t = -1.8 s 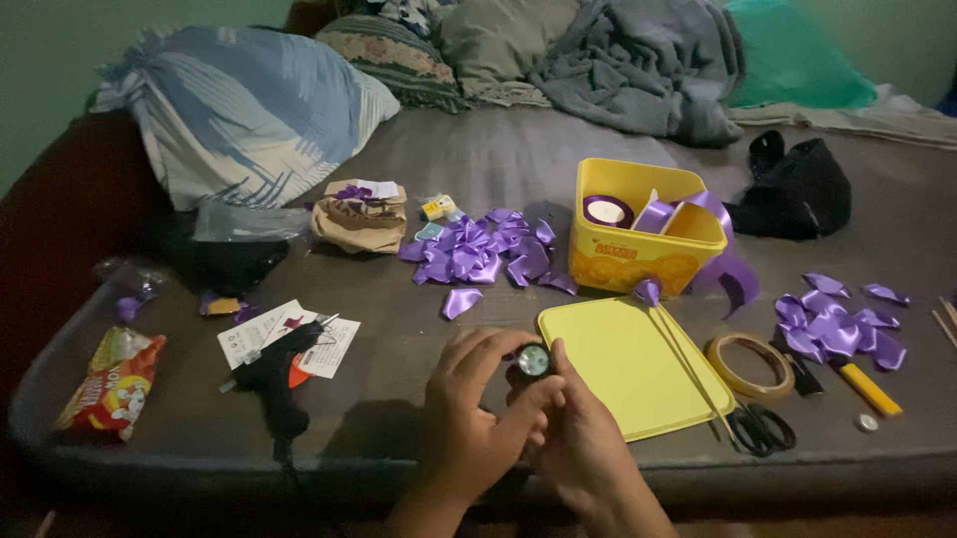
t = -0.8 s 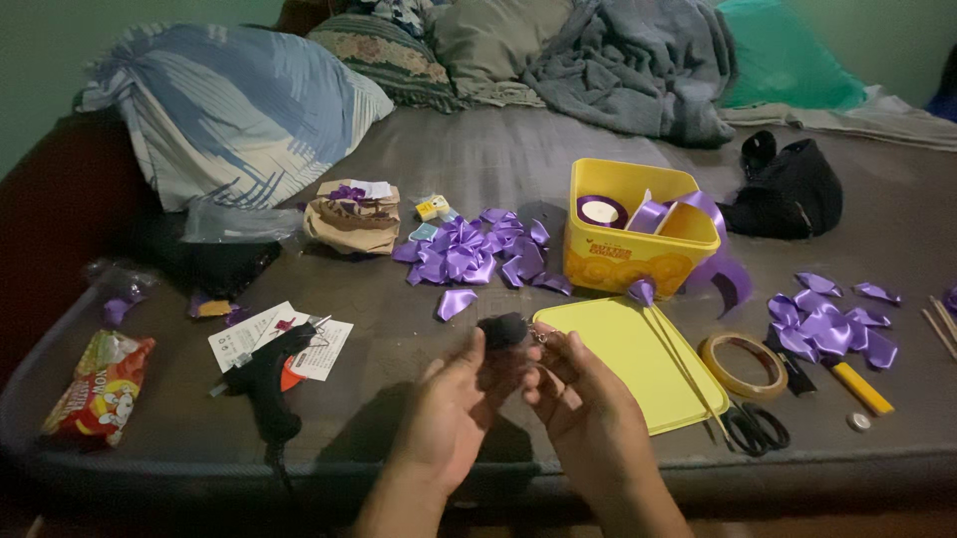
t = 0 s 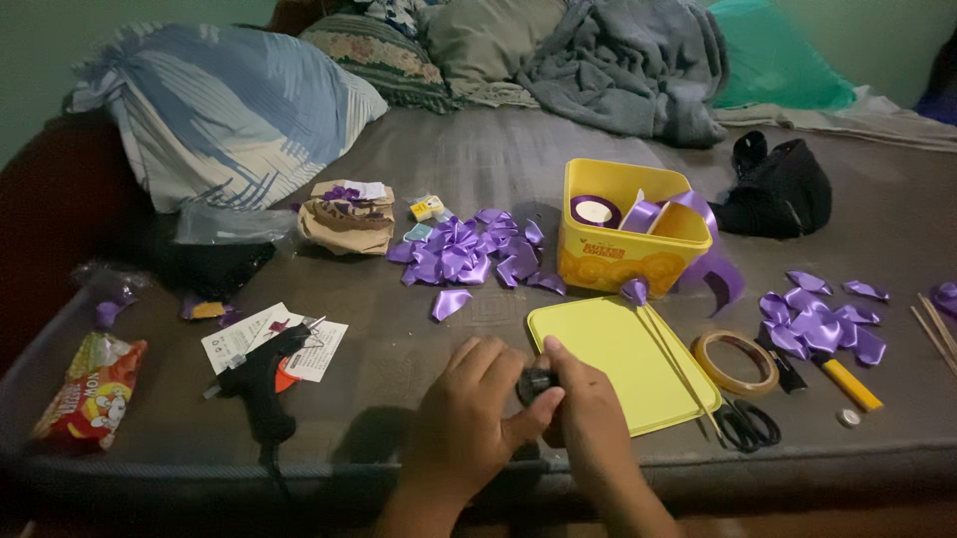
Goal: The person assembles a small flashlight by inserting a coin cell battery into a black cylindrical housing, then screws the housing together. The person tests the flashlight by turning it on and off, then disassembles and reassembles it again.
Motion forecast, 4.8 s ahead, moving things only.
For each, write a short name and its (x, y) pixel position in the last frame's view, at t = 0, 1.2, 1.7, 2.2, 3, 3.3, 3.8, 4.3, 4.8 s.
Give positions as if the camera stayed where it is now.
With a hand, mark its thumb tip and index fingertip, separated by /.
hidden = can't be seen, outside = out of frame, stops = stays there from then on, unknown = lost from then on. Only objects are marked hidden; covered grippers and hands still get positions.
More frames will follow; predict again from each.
black flashlight head with green circuit board: (532, 386) (540, 384) (495, 358) (491, 347) (458, 363) (461, 364) (482, 349) (490, 365) (491, 372)
black cylindrical flashlight housing with key ring: (550, 392) hidden (508, 370) (519, 355) (512, 360) (519, 361) (532, 352) (533, 359) (535, 366)
left hand: (560, 395)/(524, 368) (559, 405)/(539, 356) (536, 369)/(512, 341) (489, 343)/(499, 322) (449, 330)/(469, 373) (450, 331)/(483, 365) (459, 346)/(487, 332) (466, 375)/(488, 337) (465, 385)/(489, 341)
right hand: (560, 347)/(550, 389) (544, 355)/(497, 366) (535, 355)/(503, 361) (505, 372)/(507, 336) (535, 361)/(498, 335) (539, 360)/(500, 334) (562, 352)/(523, 332) (570, 358)/(529, 339) (573, 360)/(530, 340)

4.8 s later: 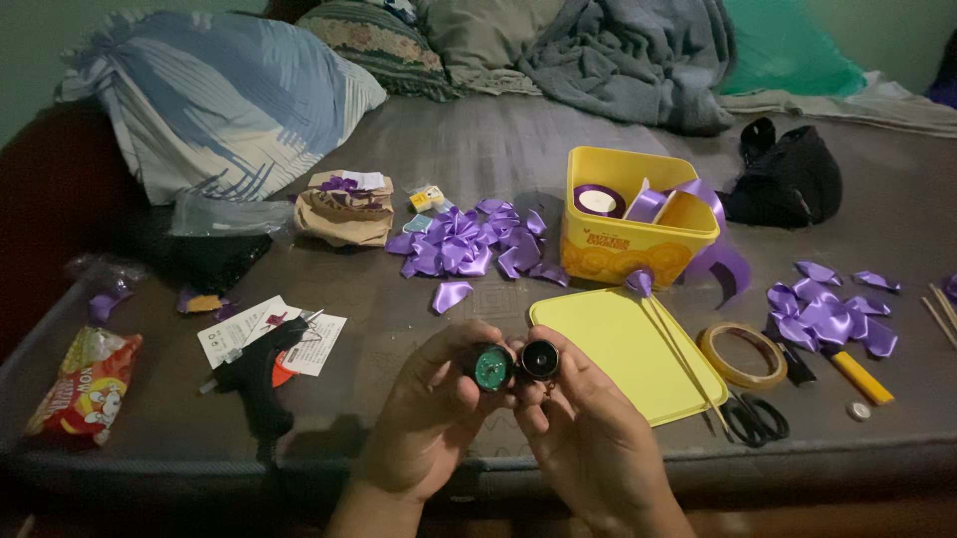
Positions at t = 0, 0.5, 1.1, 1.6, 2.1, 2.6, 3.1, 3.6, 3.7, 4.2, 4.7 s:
black flashlight head with green circuit board: (492, 368) (491, 386) (491, 390) (501, 375) (512, 368) (496, 358) (502, 371) (495, 377) (493, 375) (490, 363) (476, 348)
black cylindrical flashlight housing with key ring: (538, 360) (560, 421) (558, 434) (585, 411) (598, 408) (597, 403) (597, 410) (588, 420) (584, 422) (578, 379) (560, 373)
left hand: (465, 381)/(490, 335) (503, 437)/(489, 357) (509, 443)/(494, 359) (512, 417)/(497, 347) (515, 382)/(528, 358) (460, 341)/(518, 350) (462, 352)/(515, 358) (464, 367)/(511, 368) (464, 365)/(508, 369) (456, 348)/(506, 349) (435, 326)/(492, 337)
right hand: (578, 355)/(532, 334) (567, 366)/(535, 380) (554, 373)/(517, 382) (521, 392)/(527, 377) (537, 385)/(544, 369) (603, 347)/(574, 352) (533, 387)/(533, 368) (521, 396)/(520, 363) (525, 402)/(519, 369) (610, 372)/(556, 336) (581, 362)/(557, 356)

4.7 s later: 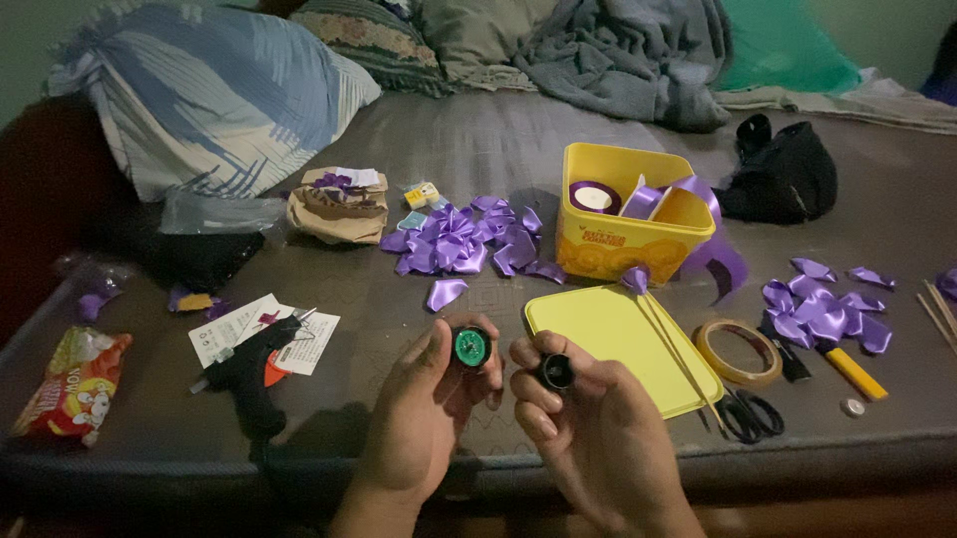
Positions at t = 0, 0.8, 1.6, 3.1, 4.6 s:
black flashlight head with green circuit board: (471, 347) (473, 331) (480, 340) (462, 391) hidden
black cylindrical flashlight housing with key ring: (556, 371) (542, 343) (537, 346) (500, 400) hidden
left hand: (429, 324)/(488, 335) (446, 330)/(479, 317) (484, 368)/(471, 329) (493, 435)/(489, 360) (493, 358)/(504, 356)
right hand: (577, 359)/(553, 354) (561, 358)/(521, 320) (536, 372)/(532, 329) (510, 427)/(499, 359) (511, 379)/(525, 340)

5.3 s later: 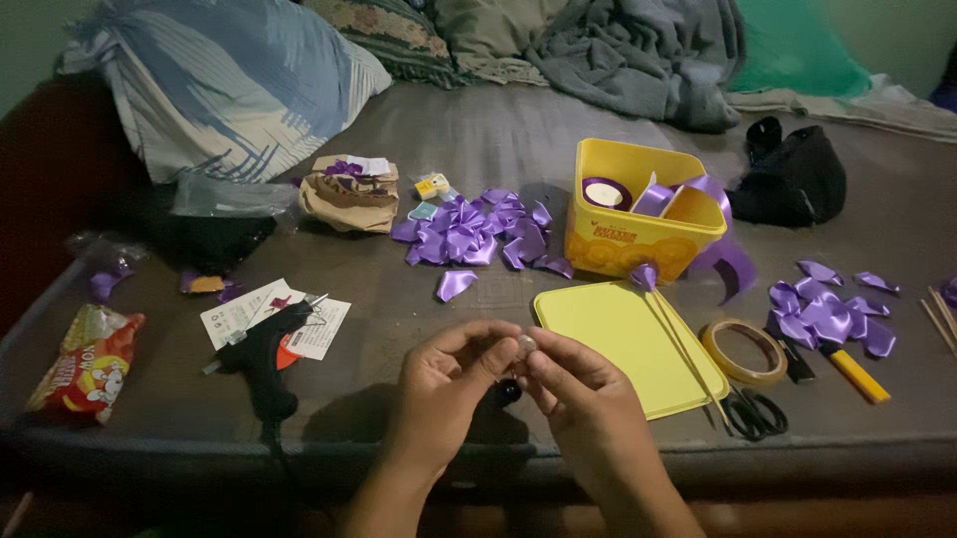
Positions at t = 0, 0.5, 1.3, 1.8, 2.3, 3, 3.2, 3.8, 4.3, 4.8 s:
translucent plastic battery holder ring: (522, 347) (515, 341) (496, 330) (482, 322) (467, 320) hidden hidden hidden hidden hidden
silver coin cell battery: hidden hidden hidden (528, 356) (531, 354) (535, 363) (532, 367) (508, 362) (500, 353) (494, 347)
silver coin cell battery: hidden hidden hidden (540, 363) (543, 361) (543, 355) (543, 355) (537, 349) (519, 356) (520, 350)
left hand: (507, 343)/(520, 332) (509, 345)/(518, 330) (506, 353)/(507, 321) (482, 332)/(485, 287) (448, 321)/(469, 286) (449, 325)/(478, 330) (498, 370)/(502, 358) (500, 353)/(499, 363) (489, 351)/(491, 369) (482, 340)/(487, 350)
right hand: (544, 357)/(531, 337) (542, 359)/(530, 340) (548, 345)/(515, 338) (558, 377)/(511, 327) (546, 377)/(512, 321) (564, 347)/(520, 329) (571, 345)/(515, 333) (551, 350)/(512, 339) (535, 359)/(518, 357) (540, 355)/(521, 362)

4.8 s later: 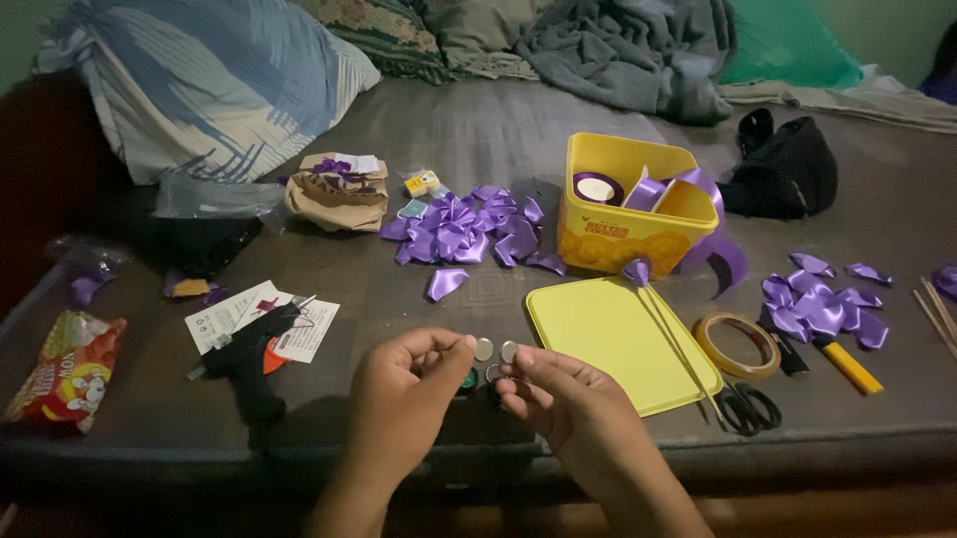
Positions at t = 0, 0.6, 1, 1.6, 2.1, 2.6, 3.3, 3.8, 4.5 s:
silver coin cell battery: (483, 348) (483, 353) (485, 357) (490, 361) (495, 358) (499, 350) (510, 347) (526, 343) (518, 350)
silver coin cell battery: (510, 351) (511, 354) (505, 356) (499, 361) (504, 358) (507, 355) (513, 345) (531, 340) (523, 350)
left hand: (471, 341)/(477, 351) (471, 345)/(474, 363) (472, 347)/(475, 363) (480, 349)/(484, 368) (485, 352)/(492, 356) (488, 349)/(495, 348) (496, 359)/(496, 361) (482, 362)/(507, 337) (491, 353)/(496, 326)
right hand: (531, 355)/(511, 363) (533, 357)/(515, 365) (526, 360)/(509, 368) (522, 363)/(500, 375) (523, 359)/(504, 367) (526, 357)/(513, 359) (528, 357)/(512, 347) (551, 351)/(535, 337) (546, 354)/(525, 340)

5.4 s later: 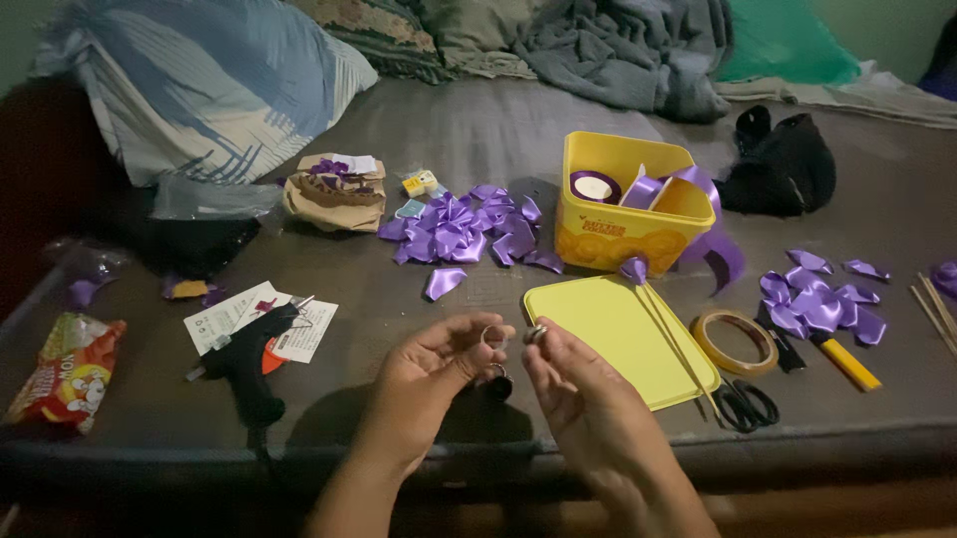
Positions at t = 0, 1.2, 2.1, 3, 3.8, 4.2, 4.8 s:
translucent plastic battery holder ring: (493, 336) (509, 353) (496, 341) (490, 341) (504, 342) (500, 334) (508, 345)
silver coin cell battery: (531, 336) (513, 353) (498, 341) (490, 342) (504, 342) (500, 334) (508, 345)
left hand: (487, 348)/(501, 324) (508, 367)/(513, 337) (494, 354)/(498, 328) (492, 358)/(497, 330) (499, 355)/(505, 330) (494, 346)/(498, 323) (508, 361)/(508, 333)
right hand: (561, 337)/(542, 329) (529, 356)/(521, 340) (551, 357)/(519, 333) (544, 364)/(508, 341) (551, 353)/(540, 325) (553, 344)/(541, 319) (546, 352)/(540, 324)

